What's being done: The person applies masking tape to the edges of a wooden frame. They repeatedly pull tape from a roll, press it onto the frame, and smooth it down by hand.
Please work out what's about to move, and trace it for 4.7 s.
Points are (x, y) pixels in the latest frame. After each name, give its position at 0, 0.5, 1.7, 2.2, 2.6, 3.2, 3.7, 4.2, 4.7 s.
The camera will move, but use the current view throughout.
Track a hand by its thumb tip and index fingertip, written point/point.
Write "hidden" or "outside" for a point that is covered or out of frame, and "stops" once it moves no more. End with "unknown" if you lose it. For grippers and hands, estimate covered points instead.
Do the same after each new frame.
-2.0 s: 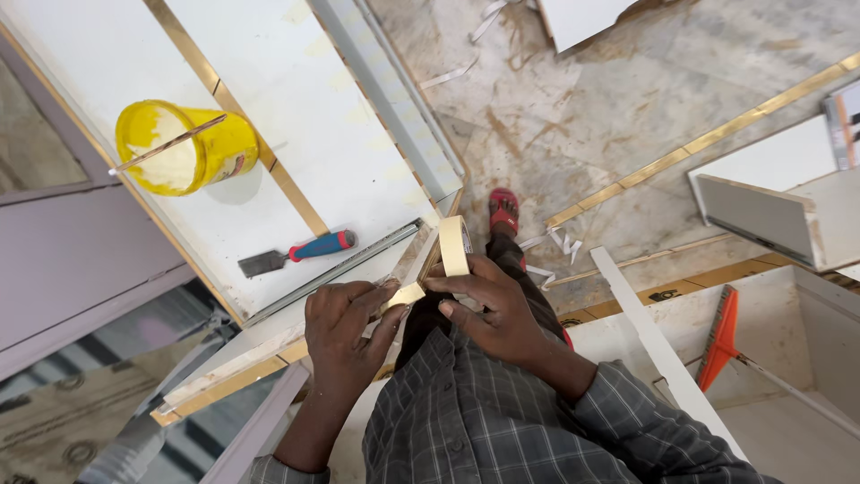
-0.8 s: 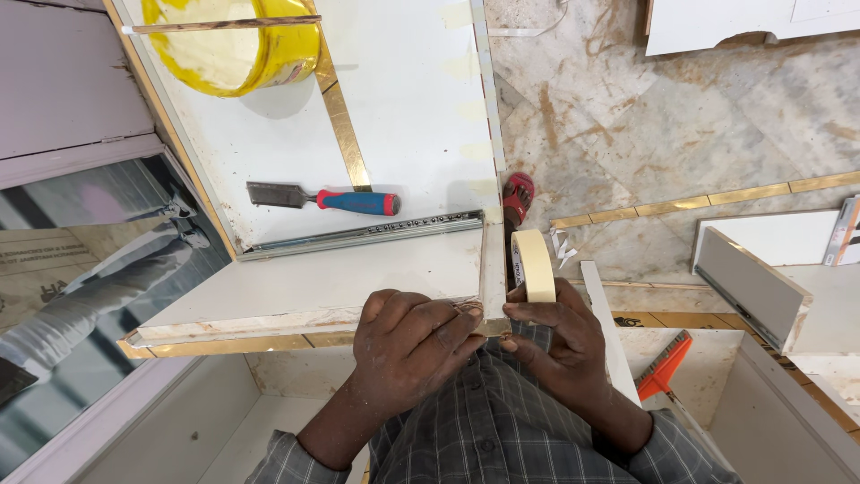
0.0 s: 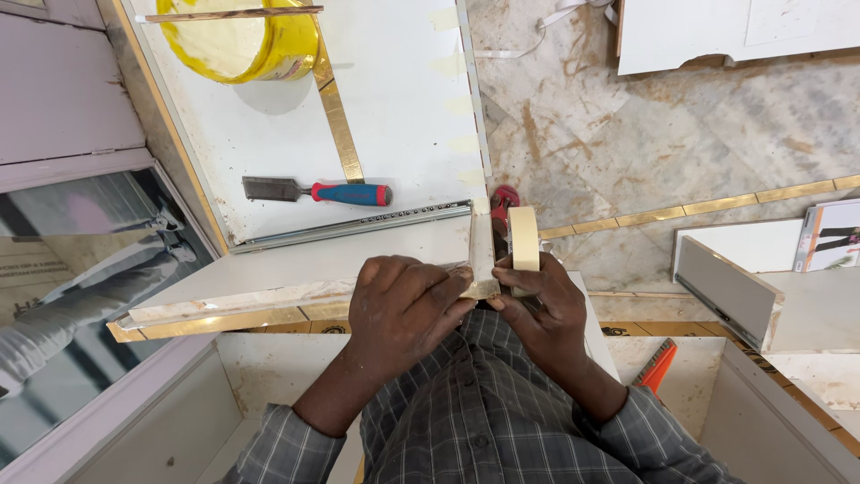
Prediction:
roll of cream masking tape: (523, 241) (509, 246) (490, 275) (489, 284) (461, 280) (493, 265) (503, 292) (507, 343) (389, 347)
left hand: (471, 308)/(462, 278) (454, 304)/(443, 280) (445, 252)/(456, 242) (443, 246)/(459, 236) (442, 245)/(460, 237) (444, 240)/(463, 234) (437, 242)/(461, 220) (426, 346)/(421, 333) (272, 375)/(344, 284)
right hand: (493, 302)/(498, 274) (492, 288)/(488, 267) (428, 281)/(463, 262) (433, 284)/(468, 271) (404, 283)/(430, 268) (433, 269)/(476, 247) (458, 301)/(470, 286) (488, 364)/(514, 327) (391, 391)/(360, 366)

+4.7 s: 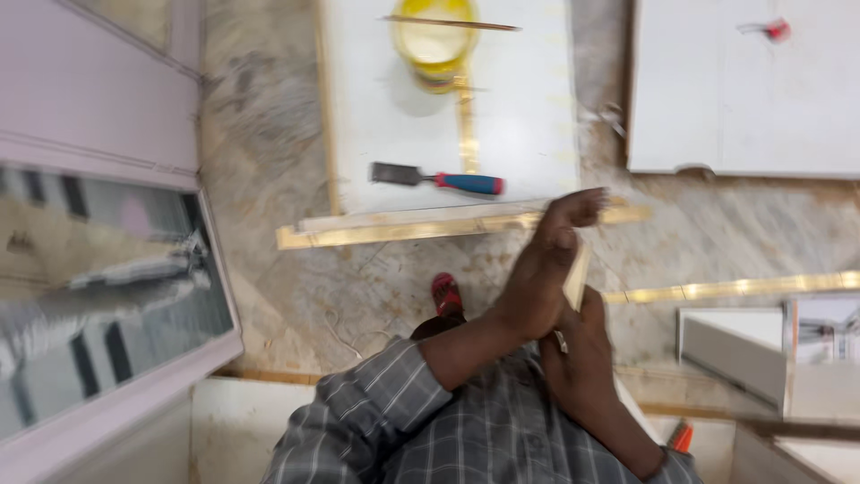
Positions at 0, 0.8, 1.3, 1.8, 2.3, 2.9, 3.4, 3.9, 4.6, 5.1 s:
roll of cream masking tape: (575, 280) (458, 281) (371, 212) (377, 215) (381, 209) (381, 203) (384, 200) (382, 198) stops
left hand: (564, 236)/(596, 198) (261, 241)/(273, 237) (292, 257)/(294, 224) (305, 270)/(296, 226) (302, 272)/(299, 246) (293, 271)/(283, 241) (290, 268)/(264, 226) (300, 268)/(277, 231) (312, 241)/(287, 199) (308, 235)/(287, 191)
right hand: (548, 331)/(546, 290) (423, 348)/(400, 320) (350, 264)/(346, 239) (359, 256)/(356, 245) (362, 251)/(361, 242) (365, 245)/(361, 233) (367, 242)/(363, 231) stops

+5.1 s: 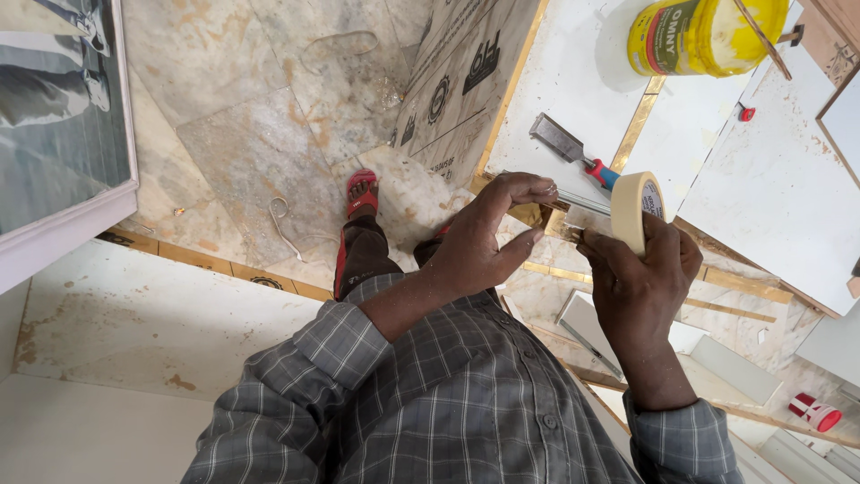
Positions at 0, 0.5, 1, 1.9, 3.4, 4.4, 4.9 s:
roll of cream masking tape: (637, 211) (638, 207) (638, 209) (641, 211) (753, 256) (694, 334) (685, 346)
left hand: (538, 236)/(544, 185) (548, 239)/(562, 185) (549, 241)/(567, 191) (542, 238)/(559, 191) (542, 238)/(547, 201) (547, 115)/(542, 110) (529, 88)/(530, 85)
right hand: (579, 246)/(593, 237) (579, 242)/(592, 232) (579, 245)/(592, 236) (580, 246)/(593, 237) (686, 269)/(698, 260) (657, 344)/(665, 336) (648, 352)/(662, 340)

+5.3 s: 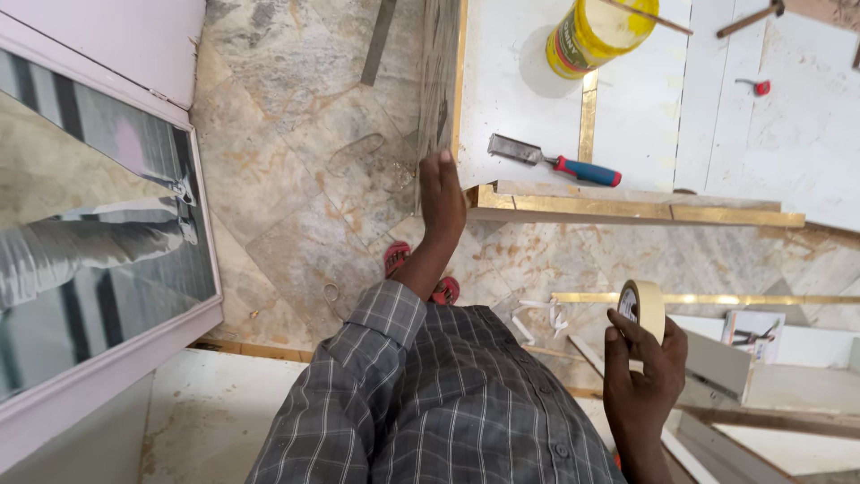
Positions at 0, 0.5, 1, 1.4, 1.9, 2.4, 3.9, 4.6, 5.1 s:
roll of cream masking tape: (641, 313) (582, 320) (565, 302) (570, 316) (523, 294) (483, 262) (486, 260) (468, 330) (482, 315)
left hand: (448, 154)/(447, 153) (459, 240)/(453, 250) (520, 352)/(536, 341) (456, 246)/(469, 235) (466, 304)/(483, 276) (490, 240)/(494, 255) (487, 237)/(506, 234) (456, 302)/(474, 305) (456, 311)/(474, 272)
right hand: (611, 331)/(616, 313) (556, 322)/(563, 307) (595, 347)/(587, 309) (553, 353)/(641, 348) (563, 339)/(574, 290) (423, 327)/(474, 295) (452, 327)/(477, 307) (453, 351)/(493, 317) (419, 342)/(468, 340)

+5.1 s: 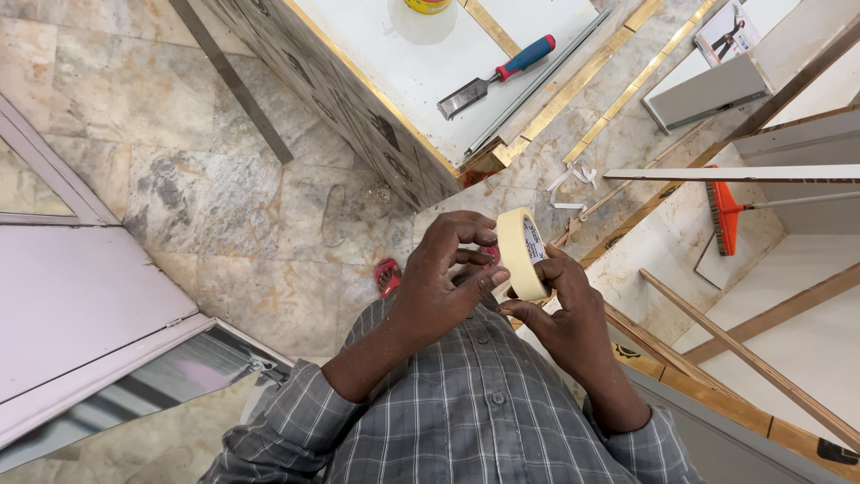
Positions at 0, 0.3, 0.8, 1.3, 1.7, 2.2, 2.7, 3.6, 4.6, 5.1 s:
roll of cream masking tape: (524, 254) (527, 255) (534, 255) (537, 257) (540, 256) (538, 252) (538, 250) (526, 252) (519, 253) (534, 211)
left hand: (504, 272)/(491, 236) (508, 272)/(497, 244) (507, 274)/(496, 259) (507, 271)/(498, 257) (510, 272)/(502, 247) (510, 270)/(499, 245) (501, 262)/(495, 247) (481, 253)/(480, 241) (507, 231)/(483, 220) (484, 139)/(461, 136)
right hand: (502, 308)/(531, 277) (498, 309)/(531, 277) (498, 306)/(532, 282) (498, 307)/(533, 284) (499, 305)/(536, 284) (499, 304)/(537, 280) (498, 300)/(536, 277) (494, 300)/(528, 274) (509, 266)/(522, 224) (526, 191)/(515, 189)

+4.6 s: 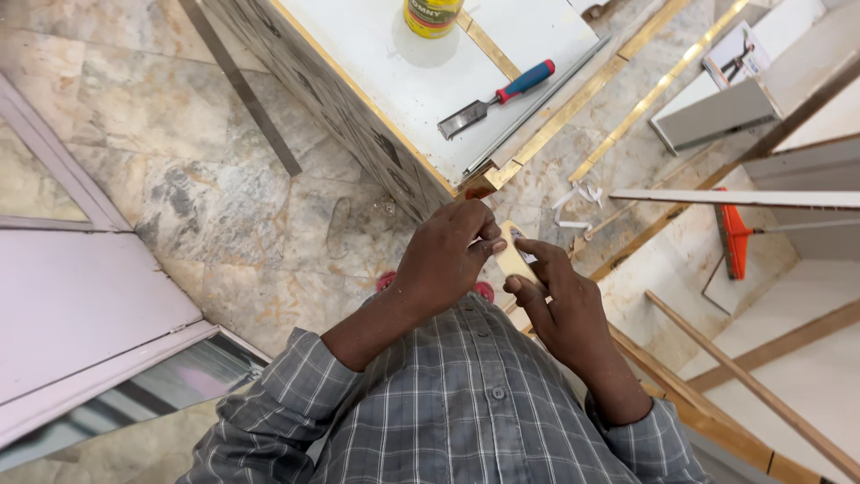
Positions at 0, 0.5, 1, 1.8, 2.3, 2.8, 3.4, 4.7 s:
roll of cream masking tape: (519, 265) (536, 224) (556, 208) (544, 196) (545, 193) (552, 204) (536, 207) (532, 217)
left hand: (507, 242)/(484, 231) (488, 151)/(465, 148) (509, 140)/(479, 128) (517, 169)/(484, 132) (517, 166)/(500, 164) (494, 106)/(479, 114) (471, 117)/(467, 129) (463, 131)/(464, 138)
right hand: (509, 278)/(523, 236) (528, 204)/(518, 202) (548, 177)/(547, 178) (539, 170)/(537, 164) (544, 186)/(545, 173) (542, 184)/(541, 179) (528, 185)/(524, 185) (523, 190)/(516, 190)

